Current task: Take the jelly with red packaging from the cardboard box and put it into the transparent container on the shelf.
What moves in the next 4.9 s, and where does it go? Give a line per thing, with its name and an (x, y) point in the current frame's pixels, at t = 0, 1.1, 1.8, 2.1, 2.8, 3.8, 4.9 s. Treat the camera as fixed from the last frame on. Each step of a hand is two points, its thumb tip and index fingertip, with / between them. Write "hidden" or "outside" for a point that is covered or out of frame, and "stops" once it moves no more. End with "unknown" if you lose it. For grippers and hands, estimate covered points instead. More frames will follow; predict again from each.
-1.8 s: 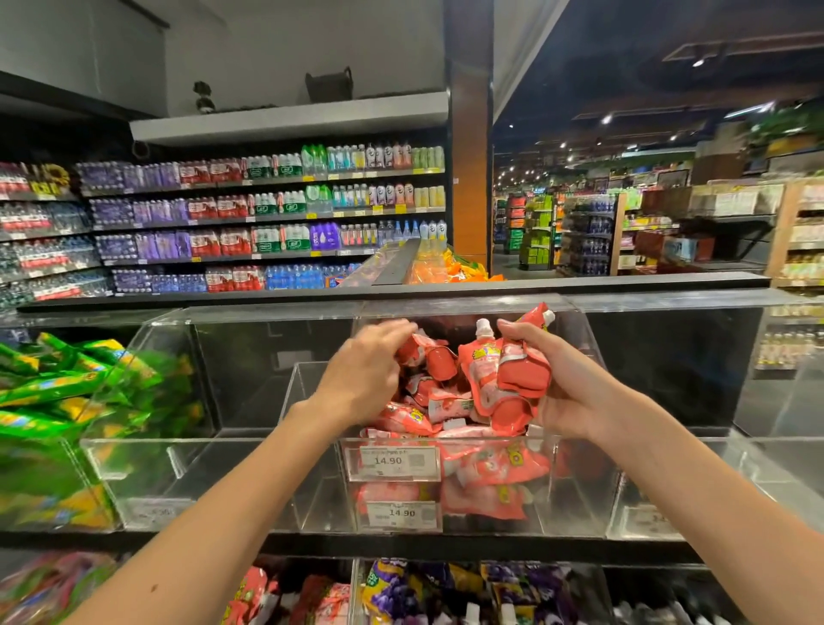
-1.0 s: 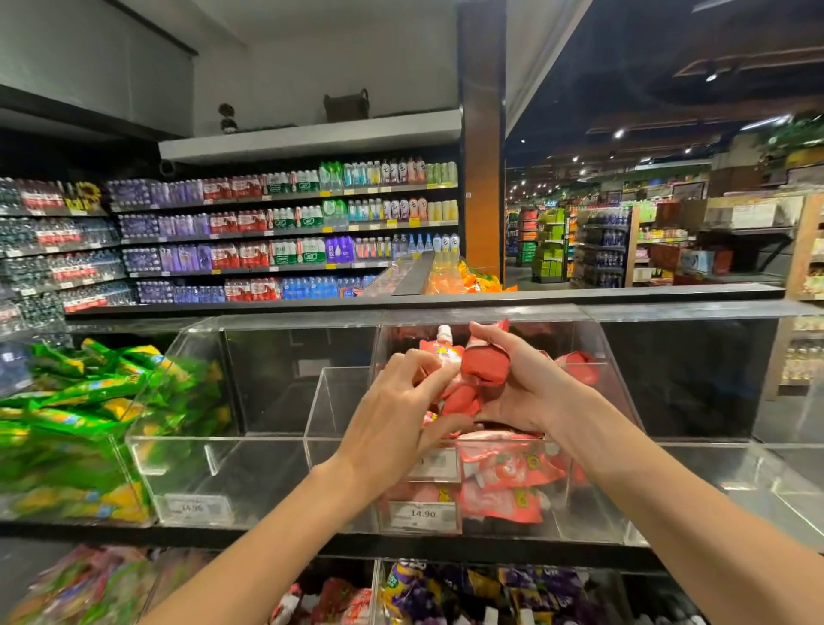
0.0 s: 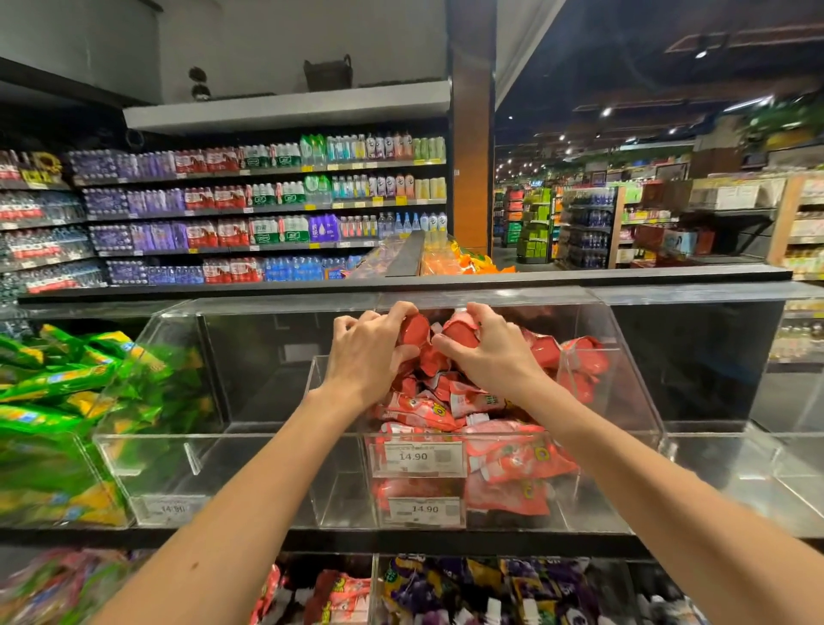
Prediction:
bunch of red jelly pouches: (461, 335) (583, 391) hidden hidden hidden hidden hidden
red jelly pouch: (413, 332) (522, 371) hidden hidden hidden hidden hidden
left hand: (419, 342)/(412, 304) (564, 413)/(543, 436) unknown
right hand: (431, 333)/(469, 301) (617, 463)/(640, 485) unknown

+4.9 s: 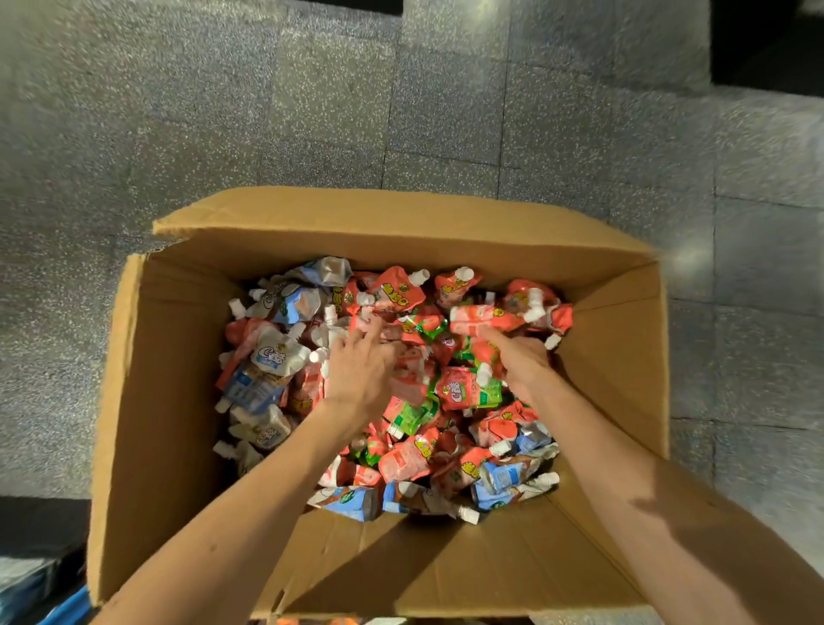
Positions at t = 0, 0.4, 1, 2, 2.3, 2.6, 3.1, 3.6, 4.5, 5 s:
bunch of red jelly pouches: (438, 354) (442, 404) hidden hidden hidden hidden hidden hidden hidden hidden
left hand: (376, 371)/(393, 351) (431, 476)/(420, 419) unknown
right hand: (472, 326)/(489, 344) (457, 379)/(462, 350) unknown

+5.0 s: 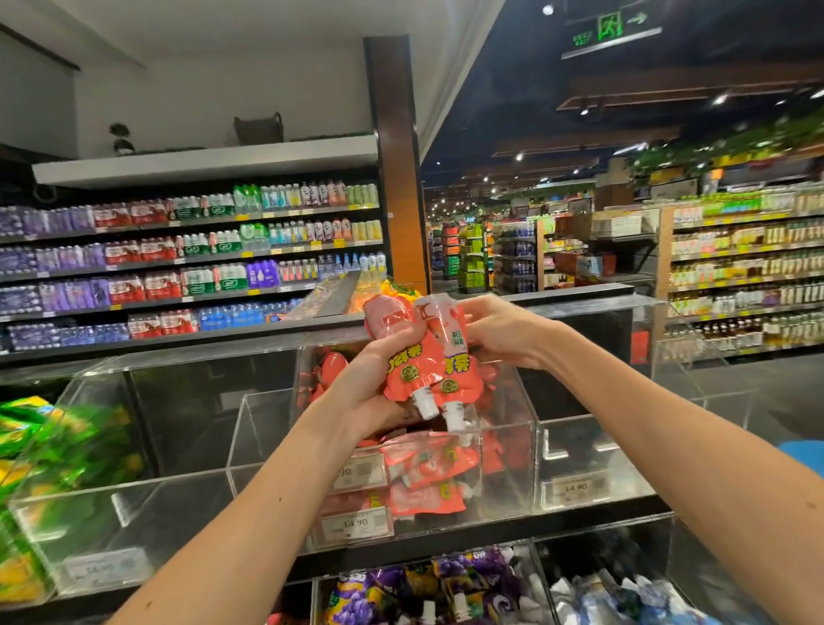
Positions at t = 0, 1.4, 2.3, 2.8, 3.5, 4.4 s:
bunch of red jelly pouches: (425, 354) (428, 373) (383, 369) (353, 373) (372, 389) (388, 424)
left hand: (429, 332)/(444, 333) (432, 347)/(450, 355) (384, 342)/(404, 348) (359, 346)/(370, 347) (361, 414)/(346, 380) (378, 433)/(366, 413)
right hand: (444, 336)/(432, 335) (455, 341)/(455, 334) (478, 359)/(463, 337) (437, 346)/(452, 363) (412, 398)/(395, 369) (421, 420)/(404, 401)

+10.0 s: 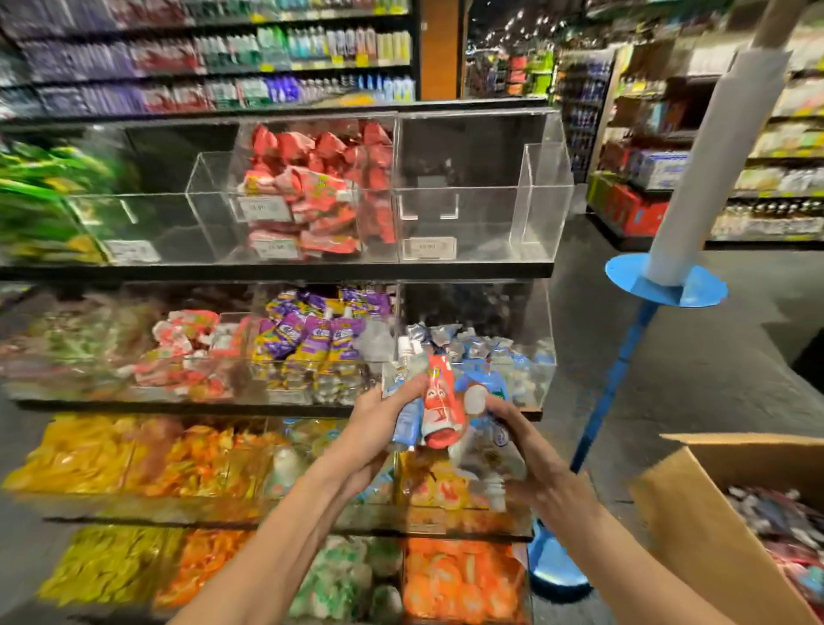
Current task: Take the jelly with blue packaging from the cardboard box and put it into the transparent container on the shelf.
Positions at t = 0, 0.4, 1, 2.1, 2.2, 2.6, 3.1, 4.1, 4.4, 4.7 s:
blue and white jelly pouch: (407, 412) (450, 393) (473, 321) (455, 331) (455, 331) hidden hidden hidden hidden hidden
blue and white jelly pouch: (487, 438) (489, 403) (533, 331) (513, 336) (503, 340) (482, 308) (504, 336) (493, 338) hidden hidden
blue and white jelly pouch: (492, 390) (498, 366) (546, 307) (526, 311) (526, 322) (567, 310) (576, 317) (552, 318) (521, 320) (508, 310)
red jelly pouch: (442, 402) (457, 358) (514, 311) hidden hidden (539, 302) (545, 307) (523, 313) (494, 313) (451, 335)
left hand: (428, 383)/(435, 402) (451, 374)/(456, 394) (476, 321)/(451, 303) (511, 316)/(519, 296) (497, 326)/(509, 295) (483, 303)/(468, 295) (516, 338)/(505, 330) (491, 327)/(493, 331) (503, 315)/(509, 335) (446, 321)/(448, 325)
right hand: (472, 398)/(457, 429) (491, 381)/(463, 387) (529, 308)/(513, 315) (502, 308)/(491, 322) (508, 306)/(498, 329) (551, 291)/(541, 308) (557, 297)/(545, 315) (535, 301)/(526, 316) (516, 292)/(494, 313) (497, 284)/(490, 303)

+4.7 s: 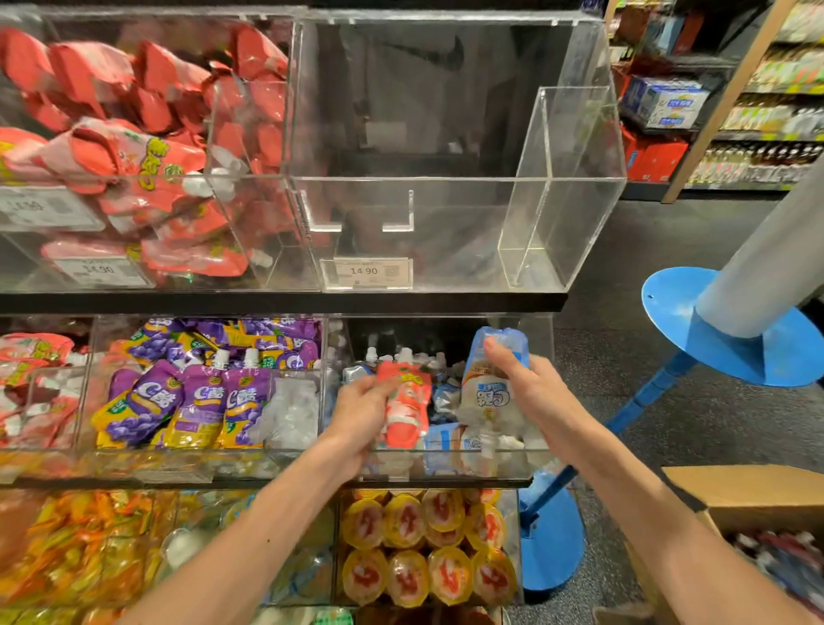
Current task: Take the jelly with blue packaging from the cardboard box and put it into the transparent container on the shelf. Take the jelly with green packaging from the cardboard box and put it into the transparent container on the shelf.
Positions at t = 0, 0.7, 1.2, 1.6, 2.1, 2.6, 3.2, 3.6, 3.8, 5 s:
blue and white jelly pouch: (494, 384) (437, 388) hidden hidden hidden hidden hidden hidden hidden hidden
red jelly pouch: (406, 402) (377, 393) (324, 409) outside outside (71, 111) hidden hidden hidden hidden
left hand: (398, 380)/(402, 384) (369, 367)/(363, 368) (312, 388)/(327, 378) outside outside (11, 108)/(45, 97) (76, 242)/(44, 245) outside outside outside
right hand: (479, 342)/(467, 364) (428, 378)/(436, 355) (320, 403)/(331, 394) outside outside (108, 113)/(116, 110) (171, 304)/(186, 283) outside outside outside

